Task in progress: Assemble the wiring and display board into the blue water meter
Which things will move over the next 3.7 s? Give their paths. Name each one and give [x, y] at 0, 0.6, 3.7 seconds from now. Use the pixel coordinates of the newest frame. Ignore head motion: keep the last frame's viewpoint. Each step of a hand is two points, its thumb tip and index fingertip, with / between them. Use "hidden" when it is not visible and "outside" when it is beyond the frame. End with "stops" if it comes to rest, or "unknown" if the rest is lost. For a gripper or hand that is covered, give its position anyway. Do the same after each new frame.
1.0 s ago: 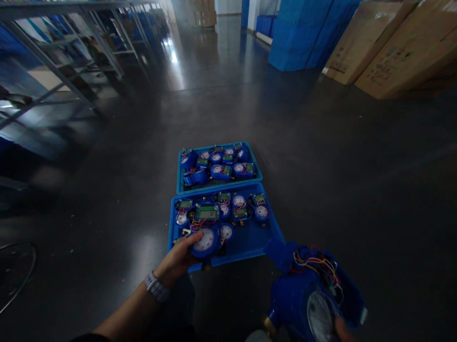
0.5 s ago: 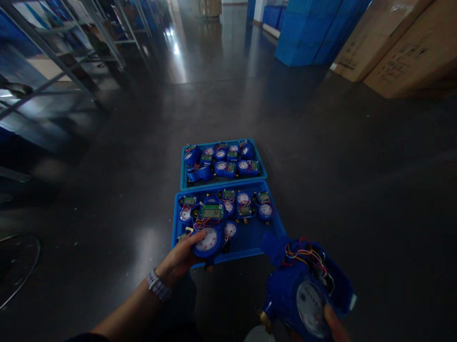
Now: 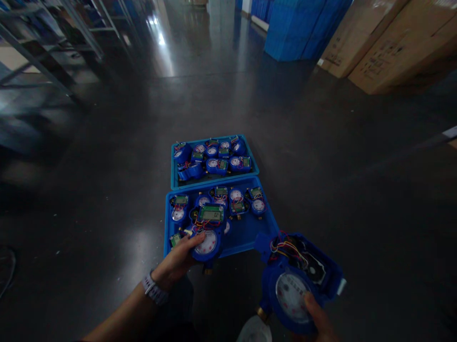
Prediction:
left hand: [207, 234]/[211, 233] [214, 241]/[217, 235] unknown

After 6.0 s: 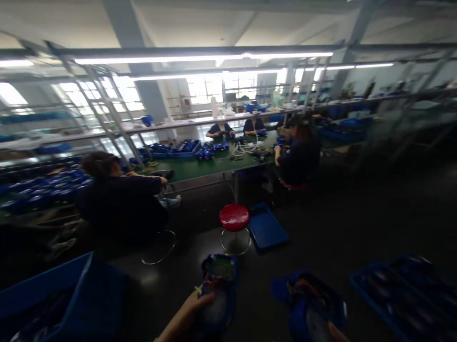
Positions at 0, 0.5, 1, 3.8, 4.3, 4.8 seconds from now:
blue water meter with green display board: [216, 293] [309, 266] [324, 240] outside [409, 212] [357, 213]
blue water meter with exposed wires and black insert: hidden [425, 322] [448, 308] outside outside [435, 229]
left hand: [217, 292]/[222, 284] [315, 265]/[305, 263] [333, 237]/[318, 240] outside [411, 210]/[401, 212] [363, 210]/[352, 215]

